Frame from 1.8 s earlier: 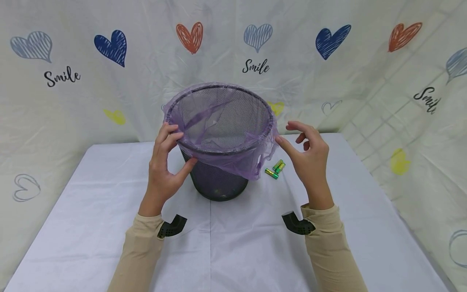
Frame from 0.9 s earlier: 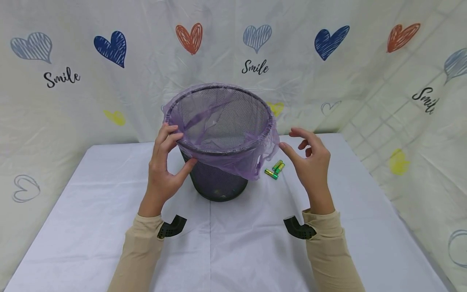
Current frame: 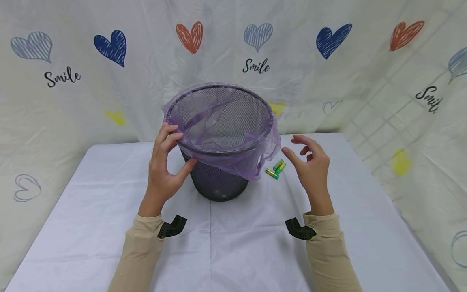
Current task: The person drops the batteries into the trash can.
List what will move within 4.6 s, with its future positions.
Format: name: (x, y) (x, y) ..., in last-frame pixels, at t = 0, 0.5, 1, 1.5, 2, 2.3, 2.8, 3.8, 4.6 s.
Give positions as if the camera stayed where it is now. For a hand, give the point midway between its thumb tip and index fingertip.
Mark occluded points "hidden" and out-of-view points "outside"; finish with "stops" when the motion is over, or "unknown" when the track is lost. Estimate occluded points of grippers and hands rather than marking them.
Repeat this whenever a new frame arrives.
right hand: (295, 143) (292, 145) (291, 147) (290, 150) (286, 153) (285, 155) (283, 160) (281, 168) (279, 175)

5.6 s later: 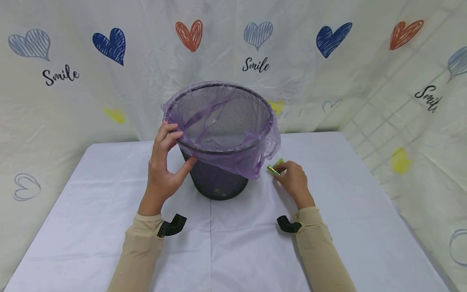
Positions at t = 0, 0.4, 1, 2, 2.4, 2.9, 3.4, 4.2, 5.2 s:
green and gold battery: (274, 170) (275, 169) (278, 164) (286, 152) (287, 150) (289, 147) (290, 145) (289, 141) (280, 124)
right hand: (281, 172) (282, 171) (284, 166) (295, 154) (296, 152) (298, 150) (300, 148) (299, 144) (291, 129)

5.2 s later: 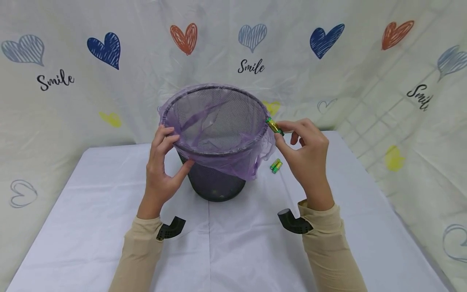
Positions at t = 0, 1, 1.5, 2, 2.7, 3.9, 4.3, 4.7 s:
green and gold battery: (274, 127) (257, 122) (256, 128) (257, 129) hidden hidden hidden hidden
right hand: (285, 130) (268, 124) (267, 124) (266, 124) (272, 123) (286, 127) (289, 129) (292, 131)

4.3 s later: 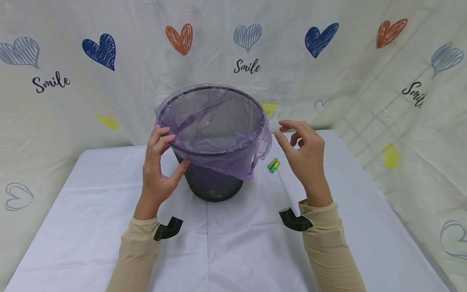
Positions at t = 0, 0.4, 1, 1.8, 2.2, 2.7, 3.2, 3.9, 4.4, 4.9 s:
right hand: (284, 128) (288, 130) (289, 133) (290, 138) (288, 141) (286, 144) (286, 146) (285, 150) (284, 154) (283, 158)

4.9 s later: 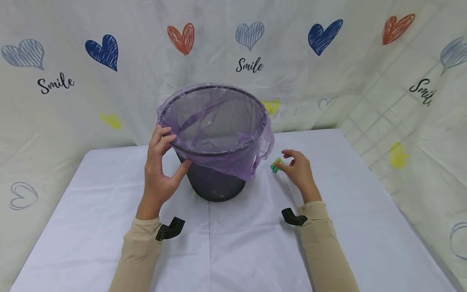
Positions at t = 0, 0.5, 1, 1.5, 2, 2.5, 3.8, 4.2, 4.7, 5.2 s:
green and gold battery: (277, 169) (277, 169) (279, 164) (279, 163) (278, 162) (279, 164) (279, 161) (279, 158) (284, 148) (292, 138)
right hand: (286, 158) (284, 161) (283, 163) (283, 163) (281, 163) (283, 164) (286, 161) (286, 157) (291, 147) (296, 139)

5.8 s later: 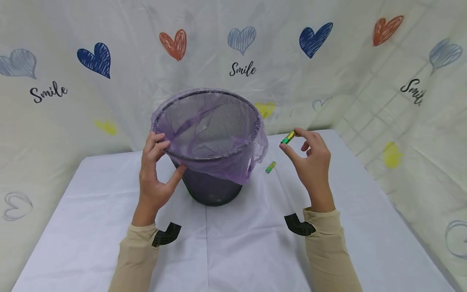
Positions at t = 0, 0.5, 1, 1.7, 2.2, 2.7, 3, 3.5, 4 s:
green and gold battery: (288, 138) (288, 138) (281, 136) (278, 130) (271, 126) (265, 125) (261, 123) (257, 121) (252, 121)
right hand: (295, 138) (294, 138) (287, 136) (283, 130) (276, 127) (270, 125) (267, 124) (263, 121) (258, 122)

